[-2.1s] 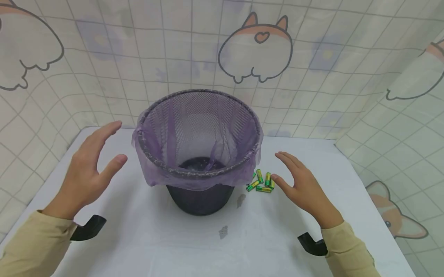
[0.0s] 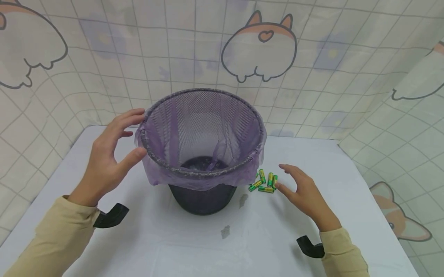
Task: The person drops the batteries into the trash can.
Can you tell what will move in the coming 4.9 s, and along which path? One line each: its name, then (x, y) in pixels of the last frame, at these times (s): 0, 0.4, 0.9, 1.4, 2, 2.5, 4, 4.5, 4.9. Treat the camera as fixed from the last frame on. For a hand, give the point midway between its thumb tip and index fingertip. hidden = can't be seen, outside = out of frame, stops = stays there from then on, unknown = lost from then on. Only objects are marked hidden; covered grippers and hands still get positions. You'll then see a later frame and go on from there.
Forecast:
green and yellow battery: (275, 181) (275, 181) (275, 181) (275, 181) (275, 181) (275, 181) (278, 181) (278, 175) (279, 170)

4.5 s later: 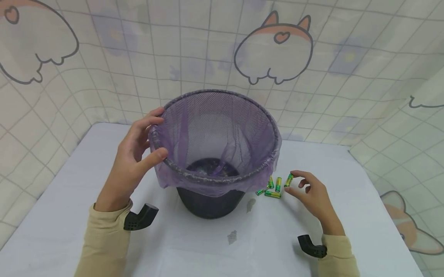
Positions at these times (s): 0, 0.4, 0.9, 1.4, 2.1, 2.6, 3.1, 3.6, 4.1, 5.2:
green and yellow battery: (289, 180) (291, 175) (292, 171) (294, 166) (296, 162) (295, 156) (290, 150) (280, 143) (270, 136) (255, 131)
right hand: (285, 179) (287, 175) (289, 170) (291, 168) (293, 163) (293, 158) (287, 152) (278, 146) (268, 139) (252, 134)

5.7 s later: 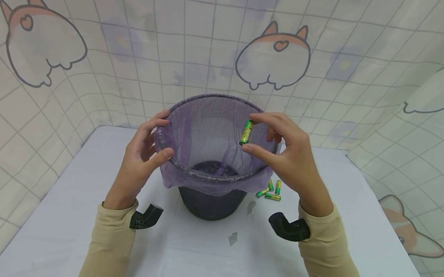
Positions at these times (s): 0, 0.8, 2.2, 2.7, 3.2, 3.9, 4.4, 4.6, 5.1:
right hand: (246, 135) (257, 133) (274, 140) (278, 143) (283, 147) (285, 153) (286, 156) (286, 157) (288, 161)

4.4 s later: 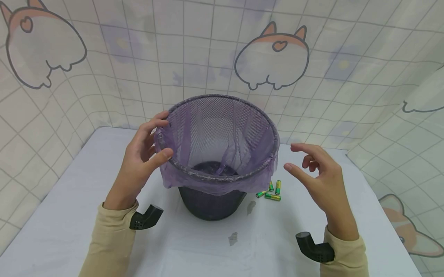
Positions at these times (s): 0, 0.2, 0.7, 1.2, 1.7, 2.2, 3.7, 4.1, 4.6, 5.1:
right hand: (285, 156) (286, 157) (287, 161) (288, 164) (287, 168) (284, 171) (280, 177) (280, 179) (279, 180) (277, 182)

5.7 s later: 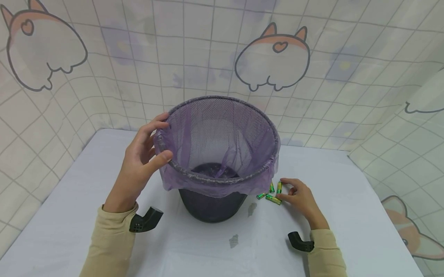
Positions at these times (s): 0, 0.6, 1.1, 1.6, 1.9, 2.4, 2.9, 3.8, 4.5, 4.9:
green and yellow battery: (280, 188) (279, 188) (280, 185) (281, 182) (282, 180) (285, 175) (288, 172) (291, 169) stops
right hand: (276, 185) (275, 186) (277, 183) (278, 180) (279, 178) (282, 174) (285, 171) (288, 168) stops

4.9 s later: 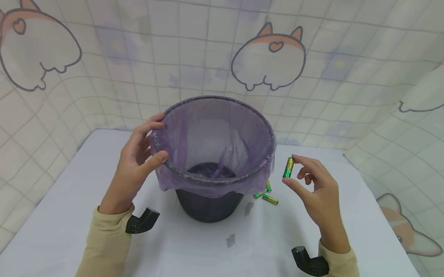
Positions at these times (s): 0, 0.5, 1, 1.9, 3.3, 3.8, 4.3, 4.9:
green and yellow battery: (289, 168) (288, 169) (287, 163) (287, 156) (276, 146) (268, 146) hidden hidden
right hand: (285, 168) (286, 169) (285, 164) (285, 158) (274, 150) (266, 148) (265, 150) (273, 152)

